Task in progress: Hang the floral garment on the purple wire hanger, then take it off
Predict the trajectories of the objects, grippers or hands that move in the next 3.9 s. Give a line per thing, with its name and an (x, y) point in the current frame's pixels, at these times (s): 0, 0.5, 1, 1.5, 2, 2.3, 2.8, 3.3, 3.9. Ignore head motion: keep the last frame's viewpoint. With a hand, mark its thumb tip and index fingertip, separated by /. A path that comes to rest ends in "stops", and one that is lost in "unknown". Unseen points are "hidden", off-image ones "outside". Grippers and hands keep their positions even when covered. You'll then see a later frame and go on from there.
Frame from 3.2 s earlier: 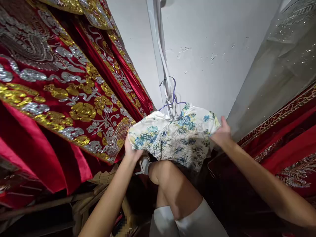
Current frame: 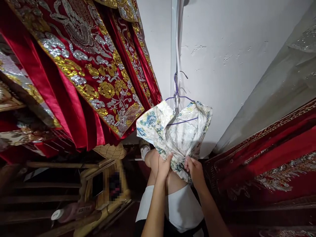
white floral garment: (175, 137) (178, 132) (180, 130) (185, 132) (174, 125) (179, 127) (179, 144) (185, 160) (190, 158)
left hand: (172, 153)/(168, 147) (176, 159)/(173, 153) (181, 158)/(183, 162) (174, 124)/(174, 117) (141, 99)/(144, 104) (140, 128)/(142, 124) (152, 146)/(154, 146) (183, 152)/(184, 147) unknown
right hand: (186, 155)/(186, 167) (183, 156)/(183, 165) (183, 122)/(184, 129) (177, 111)/(180, 120) (178, 130)/(181, 138) (180, 146)/(181, 155) (189, 148)/(188, 156) (188, 149)/(175, 150) (186, 150)/(186, 150)

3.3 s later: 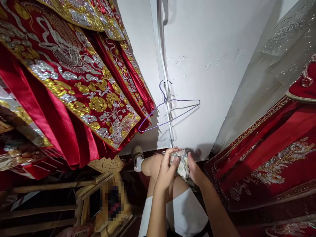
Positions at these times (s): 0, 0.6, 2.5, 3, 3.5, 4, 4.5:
white floral garment: (182, 165) (186, 162) (189, 138) (181, 142) (176, 146) (147, 186) (166, 137)
purple wire hanger: (168, 109) (168, 109) (168, 108) (168, 109) (153, 127) (131, 152) (172, 99)
right hand: (184, 153)/(172, 156) (182, 154)/(181, 155) (200, 110)/(203, 117) unknown

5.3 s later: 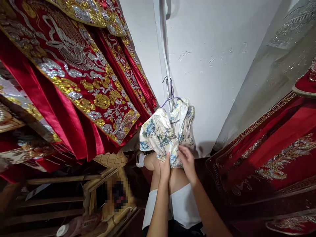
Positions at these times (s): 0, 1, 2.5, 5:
white floral garment: (169, 133) (168, 136) (174, 128) (185, 155)
right hand: (181, 149)/(180, 143) (175, 146)/(177, 153) (175, 117)/(176, 123) unknown

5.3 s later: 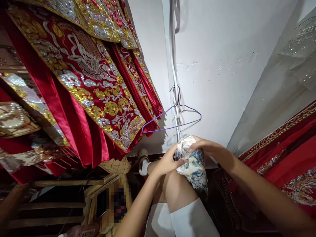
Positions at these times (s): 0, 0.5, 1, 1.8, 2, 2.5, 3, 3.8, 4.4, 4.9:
white floral garment: (192, 161) (188, 148) (180, 154) (181, 150) (189, 143) (191, 145) (185, 140) (190, 151) (158, 187) (177, 139)
purple wire hanger: (175, 116) (175, 116) (175, 116) (187, 115) (184, 112) (181, 109) (180, 107) (162, 118) (152, 154) (171, 100)
left hand: (186, 160)/(183, 146) (163, 158)/(157, 159) (145, 153)/(148, 152) (157, 120)/(164, 114) (157, 117)/(163, 116) (154, 117)/(156, 117) (151, 126)/(153, 124) (162, 117)/(162, 122) (159, 111)/(165, 125) (144, 139)/(158, 136)
right hand: (188, 150)/(185, 146) (196, 114)/(193, 111) (197, 127)/(201, 130) (200, 139)/(199, 121) (218, 128)/(219, 113) unknown

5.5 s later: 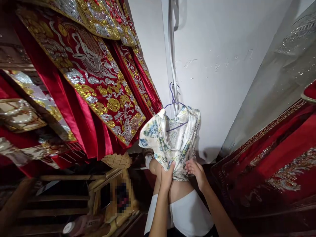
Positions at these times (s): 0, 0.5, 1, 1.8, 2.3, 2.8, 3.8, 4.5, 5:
white floral garment: (172, 142) (172, 141) (176, 140) (177, 132) (178, 136) (180, 135) (182, 140) (192, 163) (185, 148)
left hand: (175, 161)/(169, 154) (177, 163)/(171, 154) (180, 165)/(170, 159) (181, 163)/(183, 163) (178, 165)/(180, 169) (178, 156)/(178, 155) unknown
right hand: (192, 157)/(188, 163) (181, 154)/(185, 163) (200, 152)/(203, 162) (180, 159)/(182, 167) (179, 143)/(182, 148) (176, 120)/(175, 124) (186, 156)/(188, 164) unknown

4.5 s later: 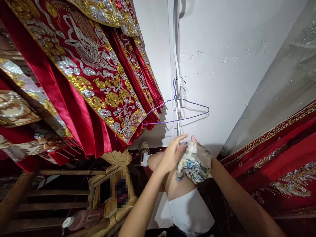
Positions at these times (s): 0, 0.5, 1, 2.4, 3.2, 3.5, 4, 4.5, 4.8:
white floral garment: (195, 163) (187, 147) (179, 137) (192, 139) (158, 184) (161, 173) (179, 132) (172, 136) (176, 139)
purple wire hanger: (176, 109) (176, 109) (176, 109) (179, 104) (145, 142) (157, 137) (180, 110) stops
left hand: (185, 146)/(192, 139) (168, 148)/(164, 153) (154, 133)/(151, 136) (160, 107)/(160, 112) (153, 107)/(162, 126) (174, 117)/(179, 118) unknown

